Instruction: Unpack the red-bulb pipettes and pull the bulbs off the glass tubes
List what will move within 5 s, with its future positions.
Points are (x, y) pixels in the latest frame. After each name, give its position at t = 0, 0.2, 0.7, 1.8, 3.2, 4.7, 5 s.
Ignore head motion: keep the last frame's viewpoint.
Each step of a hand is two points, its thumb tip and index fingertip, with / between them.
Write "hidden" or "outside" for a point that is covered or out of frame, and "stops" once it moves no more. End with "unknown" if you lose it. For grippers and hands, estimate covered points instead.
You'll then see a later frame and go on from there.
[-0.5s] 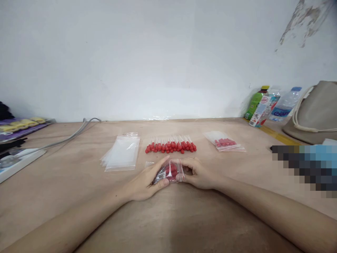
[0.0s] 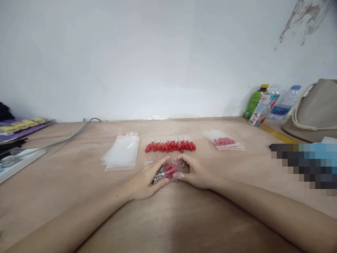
bunch of red-bulb pipettes: hidden hidden (173, 168) (182, 163) (198, 145) (193, 144) (193, 144)
bunch of red-bulb pipettes: hidden hidden hidden (167, 173) (167, 173) (171, 172) (184, 161)
right hand: (175, 175)/(173, 165) (173, 177)/(174, 171) (178, 171)/(171, 171) (186, 162)/(184, 160) (195, 149)/(195, 144) (174, 173)/(174, 170) (189, 158)/(186, 155)

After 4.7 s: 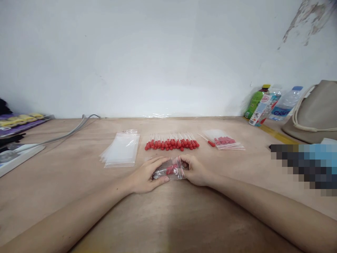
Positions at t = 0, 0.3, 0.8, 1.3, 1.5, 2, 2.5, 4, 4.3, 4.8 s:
clear zip bag: (167, 169) (167, 170) (167, 171) (164, 172) (165, 171) (150, 156) (123, 148) (120, 147) stops
clear zip bag: (223, 138) (223, 138) (223, 138) (223, 138) (223, 138) (223, 138) (220, 136) (221, 125) (175, 175) (175, 187)
bunch of red-bulb pipettes: (170, 170) (184, 159) (217, 121) (200, 143) stops
left hand: (168, 179)/(171, 159) (166, 182)/(172, 159) (166, 186)/(176, 171) (162, 163)/(162, 159) (159, 163)/(157, 159) (145, 147)/(145, 140) (118, 142)/(120, 138) (145, 146)/(150, 142) (158, 168)/(165, 154) (169, 185)/(180, 173)
right hand: (174, 171)/(173, 168) (189, 157)/(186, 153) (223, 119)/(220, 115) (206, 146)/(198, 140) (212, 139)/(213, 138) (206, 139)/(209, 147) (210, 137)/(212, 142) (221, 129)/(221, 121) (186, 165)/(179, 158) (185, 171)/(190, 168)

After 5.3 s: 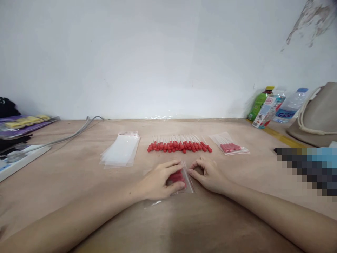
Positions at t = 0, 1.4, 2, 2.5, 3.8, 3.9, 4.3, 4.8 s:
clear zip bag: (172, 184) (173, 178) (176, 175) (175, 175) (176, 174) stops
left hand: (182, 185)/(185, 165) (184, 184)/(188, 164) (183, 167)/(190, 167) (182, 167)/(189, 168) (183, 164)/(187, 167) (183, 163)/(186, 166) stops
right hand: (190, 170)/(191, 171) (190, 175)/(188, 177) (190, 166)/(191, 168) (189, 166)/(190, 169) (190, 165)/(192, 171) (190, 165)/(192, 171) (188, 165)/(189, 170) (190, 166)/(187, 170)

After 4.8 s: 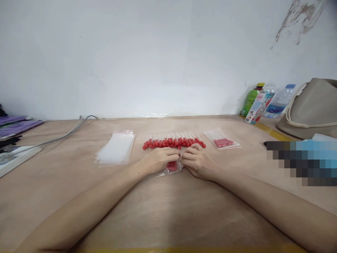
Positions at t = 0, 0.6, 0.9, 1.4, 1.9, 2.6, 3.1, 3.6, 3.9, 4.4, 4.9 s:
bunch of red-bulb pipettes: hidden (170, 161) (172, 160) (177, 156) (185, 156) (204, 136) (200, 140) stops
left hand: (175, 158)/(177, 162) (165, 174)/(169, 154) (168, 169)/(172, 153) (167, 168)/(170, 152) (166, 169)/(169, 153) (166, 169)/(169, 155) (166, 169)/(170, 155) (166, 169)/(169, 155) (166, 169)/(169, 155) (168, 173)/(170, 156) (168, 174)/(171, 156)
right hand: (184, 161)/(182, 166) (179, 161)/(179, 163) (178, 167)/(178, 160) (181, 158)/(177, 155) (193, 155)/(190, 151) (206, 140)/(201, 135) (199, 144)/(197, 133) (200, 145)/(199, 137) (202, 143)/(203, 134) (179, 172)/(176, 166) (177, 173)/(177, 169)

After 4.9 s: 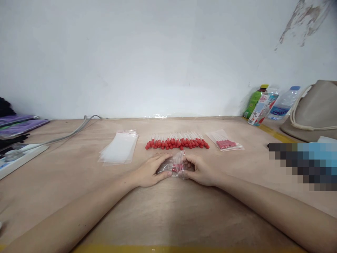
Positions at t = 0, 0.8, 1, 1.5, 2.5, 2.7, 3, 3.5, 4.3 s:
clear zip bag: (170, 166) (167, 169) (167, 169) (167, 169) (161, 173) (157, 165) (122, 144) (120, 147) (120, 147)
clear zip bag: (224, 141) (224, 141) (224, 141) (224, 141) (222, 141) (221, 141) (221, 141) (201, 134) (172, 166)
bunch of red-bulb pipettes: (175, 168) (212, 125) (199, 132) (192, 141) (193, 141) hidden hidden hidden hidden
left hand: (171, 174)/(174, 156) (170, 169)/(176, 159) (174, 180)/(184, 166) (174, 181)/(184, 166) (162, 166)/(158, 159) (157, 152)/(152, 152) (122, 137)/(116, 130) (137, 134)/(133, 127) (176, 172)/(182, 157)
right hand: (179, 173)/(179, 169) (219, 121)/(218, 118) (202, 135)/(198, 132) (193, 146)/(189, 142) (219, 137)/(224, 133) (221, 141)/(229, 142) (223, 141)/(229, 144) (208, 134)/(211, 134) (191, 162)/(191, 161)

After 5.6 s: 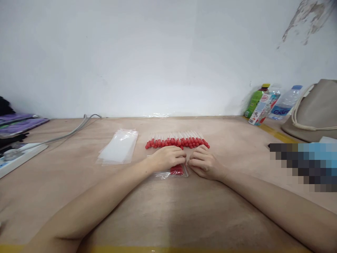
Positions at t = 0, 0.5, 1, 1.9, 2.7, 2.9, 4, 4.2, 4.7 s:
bunch of red-bulb pipettes: hidden hidden hidden (174, 162) (176, 161) (176, 161) (187, 155) (207, 140) (210, 136)
left hand: (184, 161)/(184, 164) (184, 160)/(183, 164) (181, 159)/(181, 162) (175, 174)/(178, 154) (175, 174)/(177, 152) (174, 174)/(177, 152) (174, 173)/(177, 156) stops
right hand: (191, 163)/(191, 167) (188, 162)/(188, 166) (190, 164)/(190, 167) (181, 167)/(181, 162) (181, 165)/(181, 161) (180, 166)/(179, 159) (194, 152)/(192, 152) (214, 132)/(211, 132) (210, 138)/(210, 136)

